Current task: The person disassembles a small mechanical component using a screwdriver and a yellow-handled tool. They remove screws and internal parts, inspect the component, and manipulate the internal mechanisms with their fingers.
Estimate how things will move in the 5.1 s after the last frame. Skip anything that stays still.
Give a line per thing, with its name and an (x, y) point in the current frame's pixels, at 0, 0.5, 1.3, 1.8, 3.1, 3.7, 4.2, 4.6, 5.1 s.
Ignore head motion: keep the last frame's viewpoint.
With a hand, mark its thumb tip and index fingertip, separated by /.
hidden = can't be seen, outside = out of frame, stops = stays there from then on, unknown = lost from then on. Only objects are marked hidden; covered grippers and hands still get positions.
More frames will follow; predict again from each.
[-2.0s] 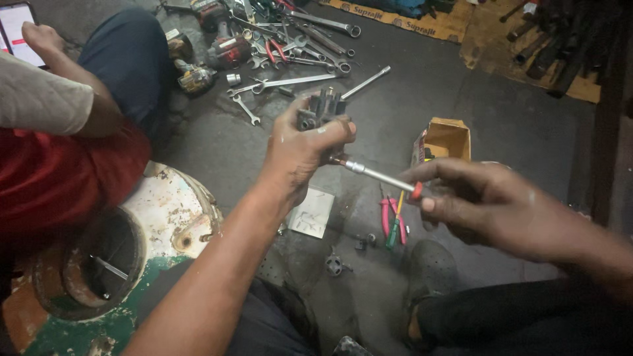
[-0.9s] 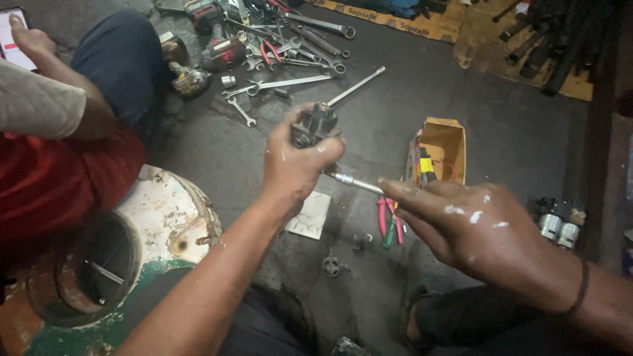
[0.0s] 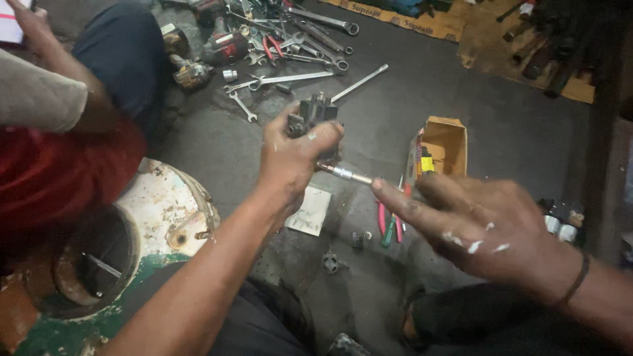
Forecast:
small black mechanical component: (314, 119) (306, 166) (296, 112) (209, 141) (45, 97) outside outside outside outside
red and black handled screwdriver: (380, 184) (406, 243) (440, 232) (357, 263) (149, 273) (91, 274) (150, 190) (202, 181) (133, 172)
left hand: (336, 131)/(328, 115) (333, 180)/(321, 151) (338, 139)/(319, 112) (244, 155)/(224, 107) (90, 115)/(92, 77) outside (34, 38)/(44, 6) (29, 70)/(40, 24) (20, 49)/(27, 11)
right hand: (417, 217)/(374, 186) (448, 249)/(404, 232) (479, 289)/(451, 234) (389, 284)/(343, 250) (208, 325)/(128, 220) (147, 271)/(91, 304) (189, 240)/(157, 146) (260, 170)/(240, 166) (170, 221)/(139, 130)

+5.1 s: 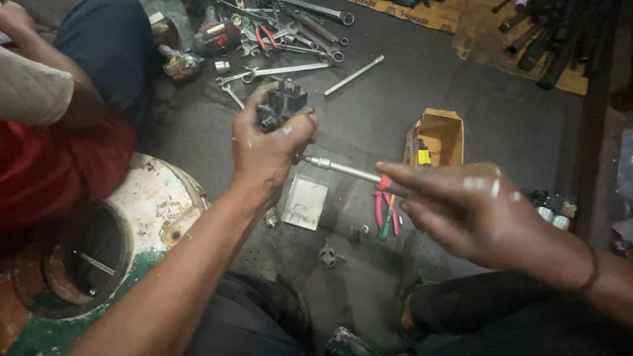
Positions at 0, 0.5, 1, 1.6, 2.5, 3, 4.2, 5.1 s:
small black mechanical component: (284, 107) (273, 127) (274, 109) (262, 121) (221, 143) (257, 91) (171, 148) (174, 102)
red and black handled screwdriver: (385, 183) (374, 190) (367, 182) (370, 187) (361, 222) (386, 148) (326, 219) (341, 163)
left hand: (308, 119)/(293, 94) (301, 136)/(288, 113) (299, 123)/(289, 105) (288, 130)/(276, 114) (252, 154)/(237, 126) (286, 97)/(274, 89) (204, 157)/(194, 144) (204, 107)/(198, 98)
right hand: (407, 205)/(390, 164) (426, 190)/(385, 181) (398, 201)/(367, 170) (412, 189)/(385, 195) (417, 211)/(386, 240) (417, 183)/(404, 130) (386, 219)/(375, 233) (409, 158)/(399, 165)

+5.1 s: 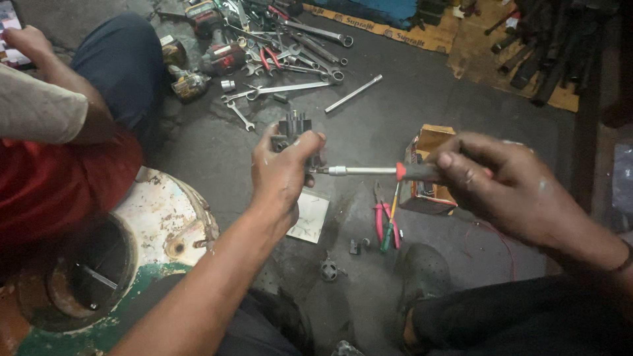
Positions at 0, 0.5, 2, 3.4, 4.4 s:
small black mechanical component: (295, 133) (290, 150) (319, 143) (233, 151) (183, 127)
red and black handled screwdriver: (401, 171) (402, 192) (433, 176) (388, 196) (346, 178)
left hand: (318, 136)/(306, 129) (315, 154)/(304, 147) (342, 144)/(329, 141) (251, 148)/(251, 140) (206, 128)/(205, 124)
right hand: (450, 167)/(440, 172) (446, 188)/(427, 173) (486, 181)/(491, 145) (468, 199)/(467, 148) (415, 185)/(417, 134)

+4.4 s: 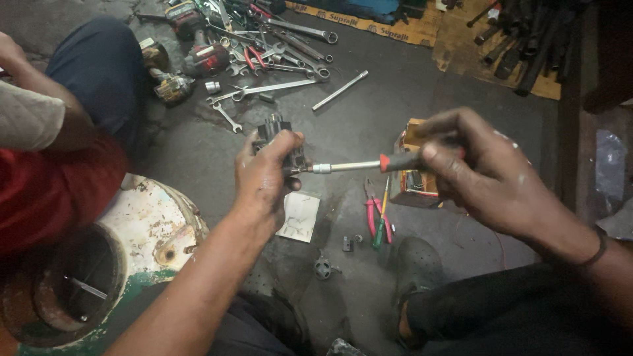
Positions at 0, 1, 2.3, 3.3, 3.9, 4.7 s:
small black mechanical component: (277, 136) (287, 137) (164, 66) outside outside hidden
red and black handled screwdriver: (385, 163) (363, 159) (249, 127) hidden (196, 115) hidden
left hand: (294, 137)/(287, 133) (307, 129)/(300, 130) (184, 77)/(169, 57) outside unknown
right hand: (425, 165)/(424, 137) (334, 168)/(340, 167) (222, 147)/(234, 140) (177, 234)/(205, 226) (161, 144)/(198, 130) unknown

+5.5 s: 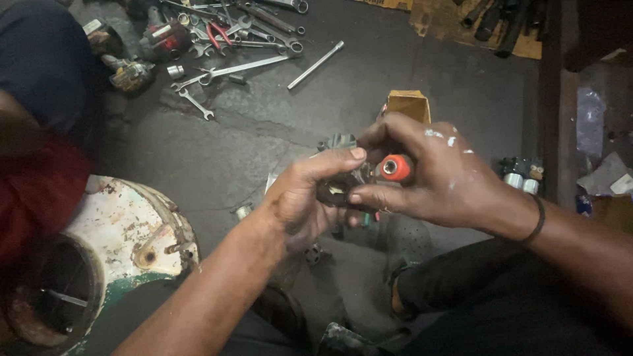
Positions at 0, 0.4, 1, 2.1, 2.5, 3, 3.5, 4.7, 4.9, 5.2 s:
small black mechanical component: (341, 173) (348, 176) (344, 155) (328, 137) (335, 122) (330, 122) (327, 136) (340, 153) (336, 153) (345, 154)
red and black handled screwdriver: (395, 169) (409, 172) (409, 157) (420, 139) (423, 124) (411, 132) (412, 148) (430, 170) (431, 168) (436, 162)
left hand: (355, 149)/(377, 162) (364, 155)/(384, 165) (365, 141)/(373, 137) (348, 117)/(372, 117) (343, 95)/(372, 99) (348, 122)/(356, 91) (346, 141)/(356, 103) (365, 173)/(369, 127) (360, 171)/(364, 126) (346, 159)/(374, 115)
right hand: (357, 204)/(363, 147) (367, 207)/(373, 148) (364, 196)/(378, 137) (356, 191)/(358, 116) (357, 177)/(366, 98) (350, 182)/(364, 92) (351, 194)/(361, 111) (366, 224)/(380, 143) (365, 223)/(375, 142) (373, 215)/(374, 132)

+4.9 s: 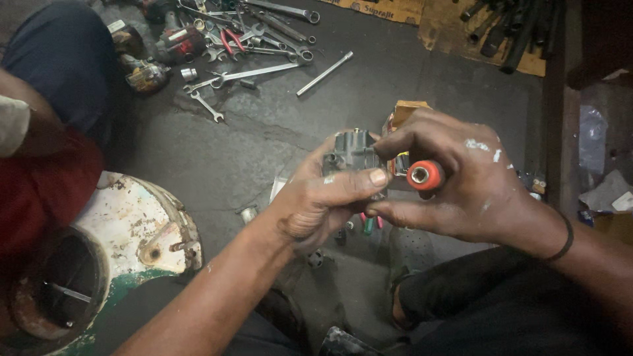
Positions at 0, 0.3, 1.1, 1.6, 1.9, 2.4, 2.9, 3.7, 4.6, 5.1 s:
small black mechanical component: (356, 162) (363, 164) (449, 147) (425, 155) (420, 166) (417, 169) (414, 165) (410, 170) (412, 170) (416, 175)
red and black handled screwdriver: (424, 176) (428, 172) (532, 145) (503, 147) (497, 158) (495, 160) (494, 158) (486, 161) (489, 165) (490, 167)
left hand: (373, 175)/(376, 143) (365, 167)/(384, 136) (423, 149)/(471, 131) (399, 155)/(452, 134) (394, 169)/(452, 130) (393, 169)/(448, 142) (388, 167)/(445, 139) (383, 166)/(437, 149) (386, 169)/(443, 146) (390, 174)/(446, 150)
right hand: (375, 214)/(385, 156) (381, 209)/(384, 149) (465, 196)/(453, 120) (443, 199)/(430, 127) (435, 208)/(429, 138) (433, 214)/(423, 142) (435, 207)/(420, 137) (424, 213)/(416, 142) (433, 215)/(414, 143) (439, 223)/(414, 145)

